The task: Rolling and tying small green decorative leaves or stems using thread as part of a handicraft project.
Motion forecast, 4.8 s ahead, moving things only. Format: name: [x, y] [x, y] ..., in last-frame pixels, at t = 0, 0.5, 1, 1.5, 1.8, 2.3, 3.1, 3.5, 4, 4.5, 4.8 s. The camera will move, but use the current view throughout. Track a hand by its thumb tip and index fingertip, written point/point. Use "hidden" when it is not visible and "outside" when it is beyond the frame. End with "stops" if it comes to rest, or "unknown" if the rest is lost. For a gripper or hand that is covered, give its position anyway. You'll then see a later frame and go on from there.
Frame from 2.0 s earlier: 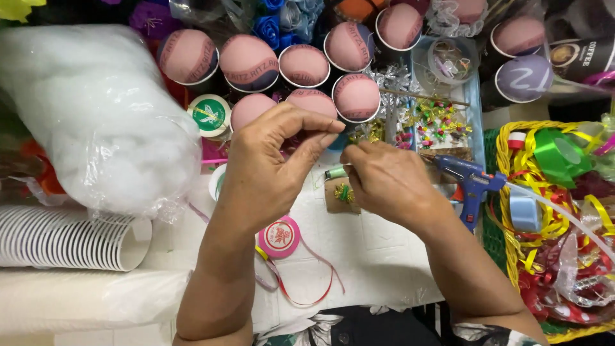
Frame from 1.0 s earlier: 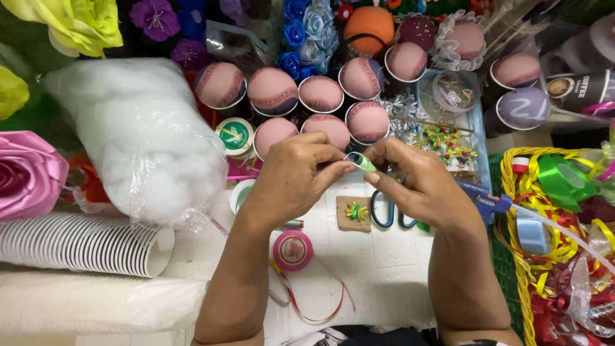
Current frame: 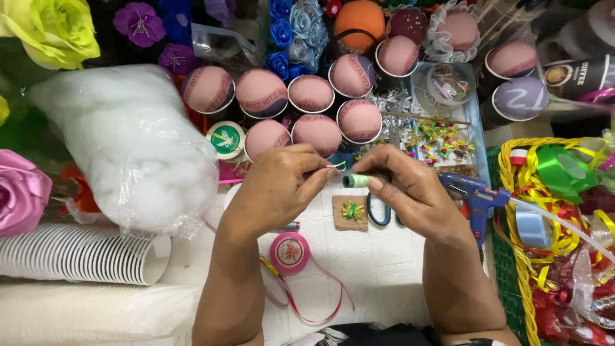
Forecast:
light green thread spool: [357, 181] [345, 172] [347, 160] [345, 159] [347, 161] [372, 138] [339, 177] [325, 194] stops
left hand: [329, 170]/[334, 173] [333, 179]/[341, 172] [341, 164]/[340, 155] [338, 162]/[335, 157] [339, 164]/[336, 159] [355, 182]/[348, 179] [352, 176]/[355, 184] [337, 165]/[341, 171] [328, 145]/[329, 154] [326, 145]/[326, 154] [331, 147]/[336, 156]
right hand: [372, 179]/[353, 165] [361, 165]/[348, 161] [449, 89]/[433, 88] [458, 74]/[449, 71] [360, 168]/[351, 150] [369, 158]/[354, 150] [380, 197]/[385, 154] [349, 172]/[332, 135] [345, 166]/[322, 113] [333, 153]/[326, 148] [343, 147]/[339, 151]

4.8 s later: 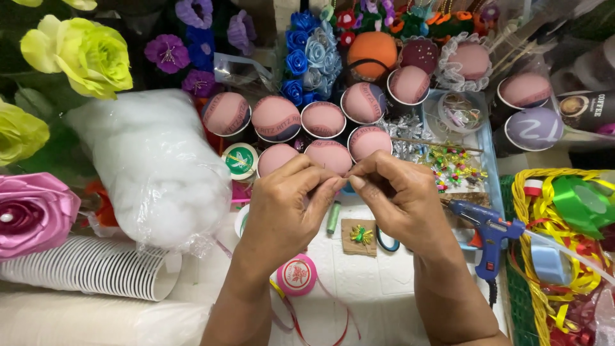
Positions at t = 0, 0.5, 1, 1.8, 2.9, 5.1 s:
left hand: [340, 178]/[344, 186] [324, 171]/[335, 162] [344, 181]/[344, 184] [340, 185]/[340, 184] [346, 189]/[344, 192] [326, 197]/[344, 187]
right hand: [351, 176]/[347, 180] [368, 170]/[364, 175] [357, 180]/[355, 182] [360, 176]/[368, 187] [356, 194]/[358, 200] unknown

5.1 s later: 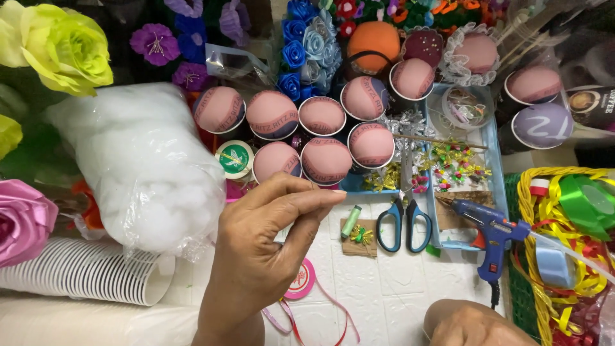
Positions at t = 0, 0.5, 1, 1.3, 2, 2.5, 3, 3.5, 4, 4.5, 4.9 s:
left hand: [324, 204]/[343, 193] [370, 265]/[349, 199] [359, 219]/[354, 212] [353, 216]/[352, 214] [335, 196]/[348, 181] [345, 184]/[343, 165] [349, 187]/[345, 176] [355, 191]/[357, 183] [353, 190]/[355, 184] stops

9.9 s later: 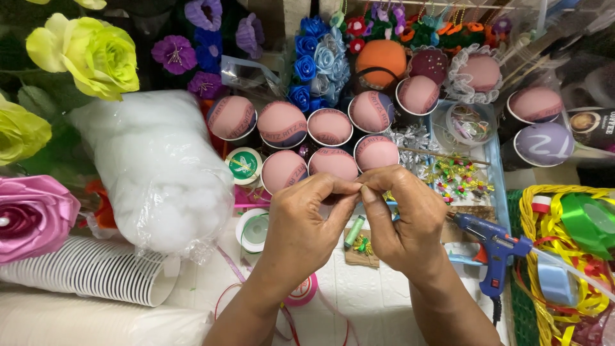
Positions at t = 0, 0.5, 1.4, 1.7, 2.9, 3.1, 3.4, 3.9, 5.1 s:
left hand: [357, 192]/[358, 192] [356, 190]/[360, 192] [355, 186]/[358, 189] [354, 186]/[357, 189] [352, 185]/[358, 188] [353, 184]/[357, 189] [353, 184]/[357, 189] [352, 185]/[356, 188] [345, 195]/[332, 184]

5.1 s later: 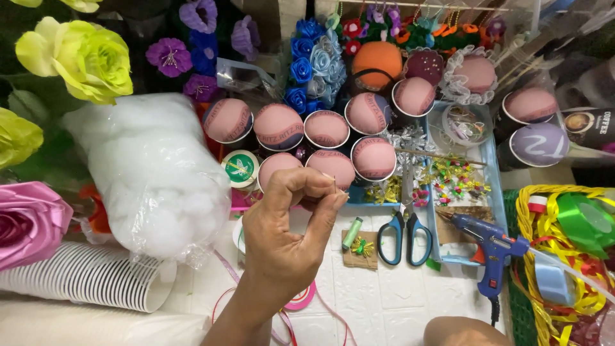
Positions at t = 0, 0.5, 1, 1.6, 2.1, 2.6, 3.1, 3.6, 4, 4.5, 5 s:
left hand: [338, 199]/[325, 188] [339, 199]/[328, 187] [340, 199]/[329, 187] [336, 197]/[351, 183] [359, 206]/[357, 181] [361, 199]/[355, 200] [352, 189]/[345, 197] [352, 193]/[339, 202] [348, 195]/[345, 197] [338, 185]/[335, 149] [356, 200]/[358, 189]

